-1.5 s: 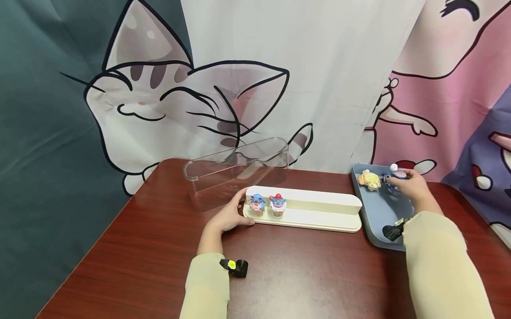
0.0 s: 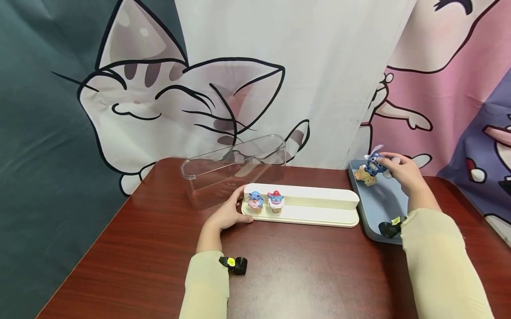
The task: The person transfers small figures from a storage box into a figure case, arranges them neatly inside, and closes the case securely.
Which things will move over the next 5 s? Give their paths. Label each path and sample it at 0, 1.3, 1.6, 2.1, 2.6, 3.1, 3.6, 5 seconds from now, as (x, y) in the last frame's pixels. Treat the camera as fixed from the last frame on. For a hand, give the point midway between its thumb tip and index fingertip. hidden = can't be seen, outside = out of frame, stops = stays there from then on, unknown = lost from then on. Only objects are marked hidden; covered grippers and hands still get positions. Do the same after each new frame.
blue big-eared Stitch figure: (375, 165) (358, 162) (353, 169) (351, 172) (344, 177) (335, 179) (333, 180) (320, 188)
right hand: (378, 156) (362, 154) (357, 160) (354, 164) (346, 169) (338, 171) (335, 173) (320, 182)

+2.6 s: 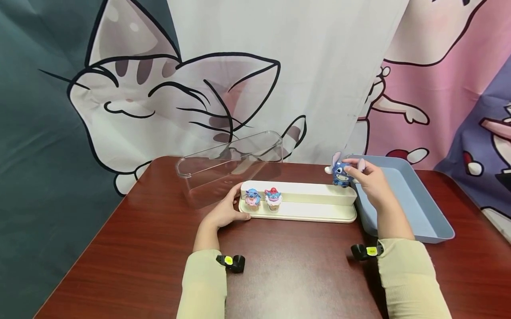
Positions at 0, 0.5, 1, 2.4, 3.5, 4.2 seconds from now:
blue big-eared Stitch figure: (342, 173) (333, 175) (331, 177) (317, 185) (306, 198) (301, 201)
right hand: (344, 165) (335, 168) (333, 169) (318, 179) (304, 194) (301, 198)

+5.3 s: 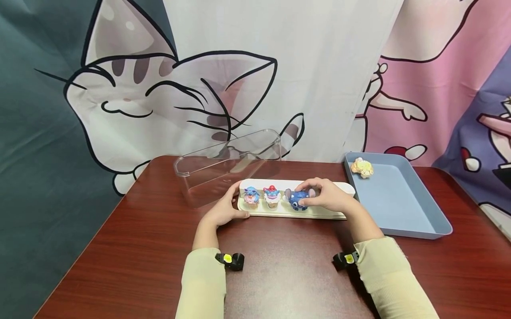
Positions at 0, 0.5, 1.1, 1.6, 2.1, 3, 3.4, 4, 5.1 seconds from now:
right hand: (298, 198) (301, 196) (300, 196) (300, 196) (299, 195) (357, 145) (370, 151) (368, 161) unknown

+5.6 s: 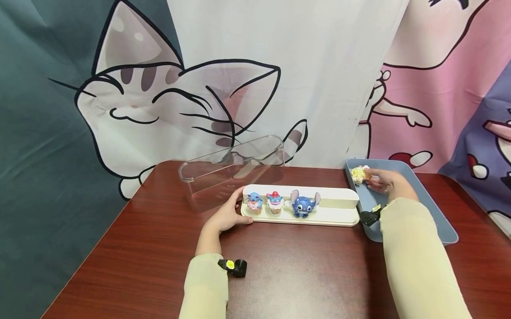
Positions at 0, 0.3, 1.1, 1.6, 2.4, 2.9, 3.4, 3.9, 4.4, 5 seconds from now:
yellow figure with white hat: hidden (359, 176) (367, 167) (372, 165) (366, 170) (360, 177) (352, 188) (342, 195) (339, 201) (337, 205)

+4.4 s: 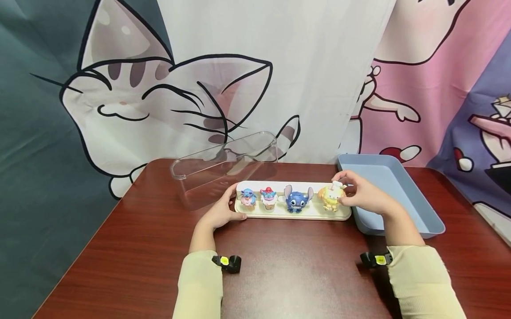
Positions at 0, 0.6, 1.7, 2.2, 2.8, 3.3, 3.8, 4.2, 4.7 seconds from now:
clear plastic case cover: (226, 167) (226, 167) (226, 167) (226, 167) (226, 167) (227, 168) (233, 163) (237, 142) (297, 148)
left hand: (242, 200) (242, 199) (242, 199) (240, 200) (173, 170) (189, 176) (194, 168) (196, 154) (234, 151)
right hand: (337, 192) (335, 199) (336, 199) (340, 194) (346, 186) (349, 184) (353, 180) (355, 172) (360, 153)

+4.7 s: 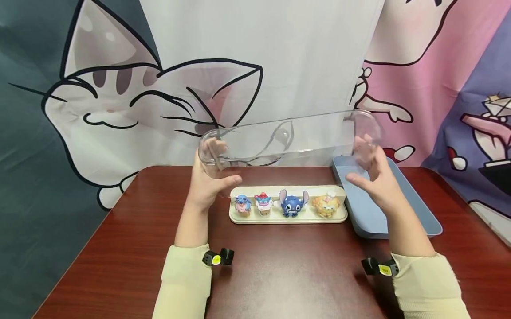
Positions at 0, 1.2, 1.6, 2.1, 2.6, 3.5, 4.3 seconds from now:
clear plastic case cover: (290, 152) (298, 171) (296, 173) (294, 175) (293, 179) (291, 181) hidden
left hand: (225, 158) (244, 163) (242, 165) (240, 169) (240, 174) (240, 177) unknown
right hand: (354, 155) (367, 145) (363, 148) (359, 149) (356, 151) (353, 155) unknown

